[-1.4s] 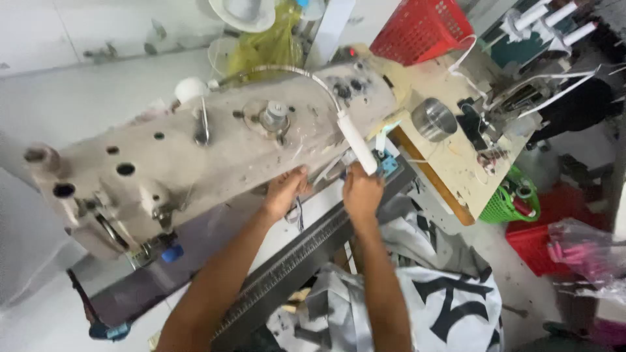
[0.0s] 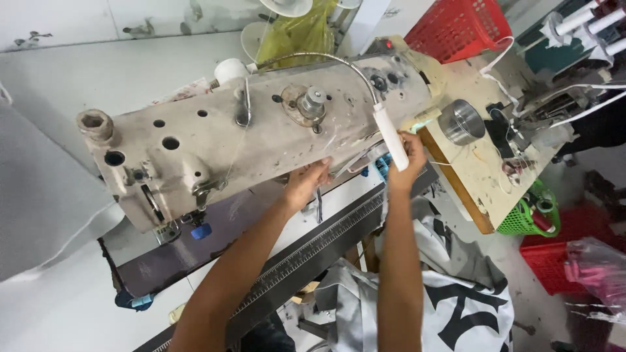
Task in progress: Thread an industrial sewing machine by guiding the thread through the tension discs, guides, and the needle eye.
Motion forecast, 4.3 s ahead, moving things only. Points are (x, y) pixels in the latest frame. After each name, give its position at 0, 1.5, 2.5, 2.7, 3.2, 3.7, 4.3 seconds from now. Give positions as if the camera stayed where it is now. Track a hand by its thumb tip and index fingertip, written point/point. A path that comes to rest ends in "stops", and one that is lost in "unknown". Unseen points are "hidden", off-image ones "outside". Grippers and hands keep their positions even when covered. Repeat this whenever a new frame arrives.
white fabric strip: (354, 164) (329, 205) (339, 217) (339, 215) (339, 213) (346, 201) (366, 161)
left hand: (328, 160)/(316, 184) (355, 180)/(342, 187) (348, 186)/(338, 185) (348, 188)/(339, 185) (349, 185)/(337, 181) (342, 185)/(329, 184) (335, 187)/(328, 186)
right hand: (399, 134)/(397, 135) (325, 221)/(322, 217) (371, 150)/(381, 146) (368, 153)/(380, 147) (355, 163)/(370, 164) (363, 166)/(352, 174) (395, 137)/(389, 151)

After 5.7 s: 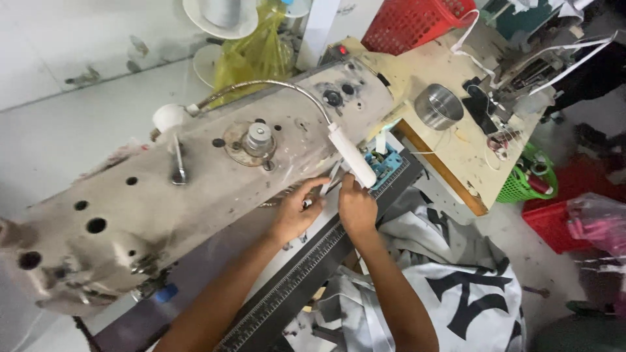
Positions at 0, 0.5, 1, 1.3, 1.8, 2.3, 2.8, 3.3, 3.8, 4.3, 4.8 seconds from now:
white fabric strip: (331, 179) (325, 183) (319, 192) (317, 226) (318, 202) (331, 203) (337, 217) (336, 218) (333, 218) (329, 219) (325, 226)
left hand: (321, 205)/(328, 183) (321, 201)/(320, 190) (317, 187)/(319, 198) (320, 183)/(322, 192) (322, 195)/(324, 196) (333, 209)/(337, 197) (326, 200)/(335, 193) (327, 194)/(338, 191) (323, 196)/(340, 186) (320, 190)/(331, 179) (309, 199)/(320, 192)
right hand: (351, 187)/(351, 179) (328, 202)/(331, 198) (324, 198)/(327, 196) (333, 204)/(324, 195) (322, 208)/(326, 193) (343, 216)/(334, 205) (353, 181)/(358, 169) (346, 183)/(346, 177) (350, 195)/(346, 165) (348, 202)/(341, 166) (337, 206)/(333, 178)

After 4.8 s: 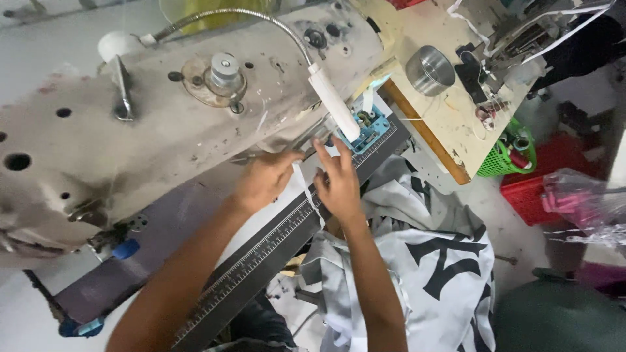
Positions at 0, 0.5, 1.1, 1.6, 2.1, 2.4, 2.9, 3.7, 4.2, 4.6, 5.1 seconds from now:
white fabric strip: (306, 191) (302, 189) (349, 160) (299, 179) (280, 196) (309, 189) (374, 130) (345, 133) (337, 134) (368, 124) (350, 162)
left hand: (290, 162)/(302, 155) (294, 168)/(307, 155) (282, 160)/(292, 157) (288, 163)/(298, 161) (299, 169)/(309, 161) (307, 155)/(316, 138) (300, 161)/(318, 134) (276, 166)/(287, 151) (287, 167)/(295, 148) (346, 158)/(343, 152) (335, 122)/(339, 128)
right hand: (319, 170)/(316, 139) (299, 164)/(305, 164) (362, 106)/(352, 116) (306, 139)/(299, 157) (284, 169)/(267, 165) (321, 157)/(312, 158) (406, 94)/(396, 106) (386, 115)/(374, 127) (360, 121)/(350, 129) (369, 121)/(363, 126) (346, 114)/(349, 115)

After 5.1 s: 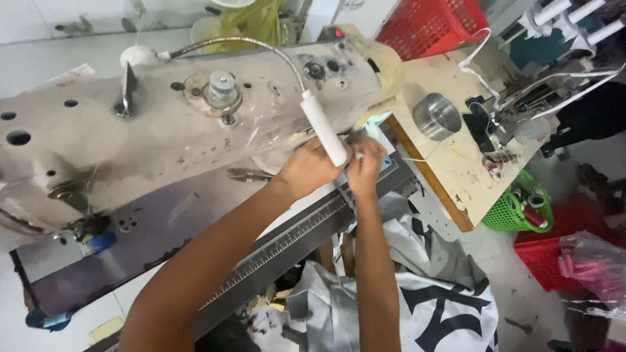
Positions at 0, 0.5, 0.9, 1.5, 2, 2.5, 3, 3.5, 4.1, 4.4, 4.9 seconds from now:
white fabric strip: (346, 191) (352, 201) (353, 196) (340, 170) (335, 163) (343, 169) (329, 187) (315, 183) (317, 222) (334, 192) (386, 150)
left hand: (333, 149)/(336, 156) (332, 160)/(346, 146) (337, 158)/(348, 149) (324, 193)/(341, 177) (310, 185)/(306, 172) (338, 165)/(337, 165) (328, 188)/(325, 197) (320, 178)/(317, 197) (333, 160)/(346, 163) (355, 136)/(353, 143) (378, 124)/(366, 124)
right hand: (348, 145)/(350, 146) (363, 168)/(355, 174) (367, 182)/(364, 168) (349, 147)/(344, 153) (351, 150)/(346, 157) (348, 162)/(355, 161) (338, 167)/(334, 169) (317, 165)/(318, 169) (329, 168)/(325, 166) (344, 178)/(329, 180) (396, 142)/(399, 144)

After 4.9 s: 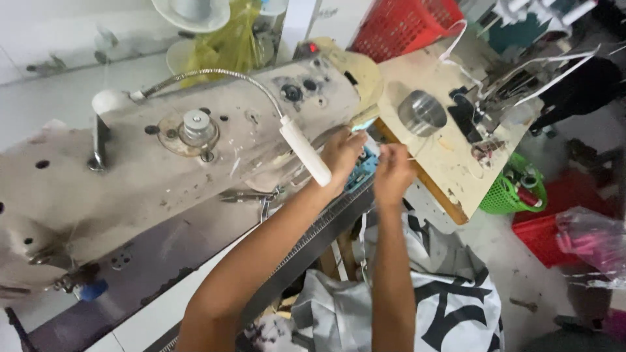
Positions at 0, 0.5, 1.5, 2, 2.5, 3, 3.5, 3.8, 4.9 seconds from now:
white fabric strip: (374, 156) (385, 210) (313, 208) (319, 217) (325, 201) (323, 209) (294, 234) (298, 230) (296, 230)
left hand: (363, 133)/(352, 132) (317, 183)/(313, 190) (333, 169)/(339, 159) (323, 172)/(323, 180) (302, 163)/(334, 144) (325, 181)/(326, 176) (284, 188)/(300, 189) (284, 200)/(291, 195) (281, 203)/(289, 199)
right hand: (382, 147)/(386, 149) (384, 119)/(391, 125) (310, 218)/(310, 218) (315, 238)/(314, 249) (344, 231)/(336, 255) (341, 237)/(324, 260) (322, 192)/(323, 186) (333, 170)/(337, 159) (319, 175)/(333, 161)

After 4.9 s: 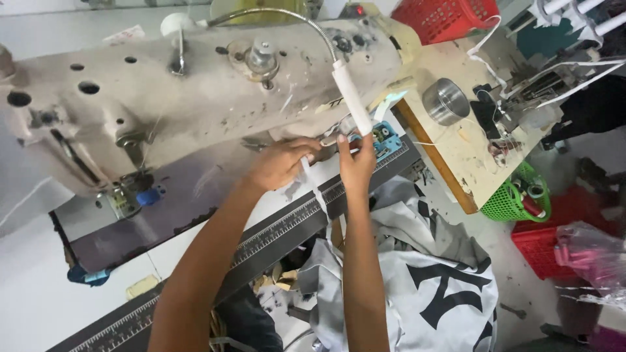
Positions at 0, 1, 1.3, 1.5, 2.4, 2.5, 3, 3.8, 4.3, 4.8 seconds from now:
white fabric strip: (315, 188) (314, 187) (319, 209) (305, 193) (367, 182) (365, 182) (362, 180) (356, 194) (333, 141) (321, 161)
metal swing-arm guide: hidden hidden (281, 170) (281, 170) (281, 170) (281, 170) (281, 170) (267, 167) (264, 162) (267, 158)
left hand: (306, 157)/(313, 155) (312, 157)/(317, 155) (305, 197)/(305, 198) (308, 217)/(304, 218) (302, 222)/(300, 218) (303, 215)/(299, 217) (346, 147)/(347, 147) (312, 163)/(307, 167) (308, 169)/(304, 172) (308, 171)/(307, 156)
right hand: (342, 139)/(357, 128) (339, 138)/(330, 139) (326, 157)/(325, 156) (306, 156)/(304, 154) (371, 107)/(375, 113) (370, 107)/(371, 117) (368, 110)/(368, 118) (362, 127)/(364, 117) (347, 148)/(341, 158) (358, 155)/(344, 173)

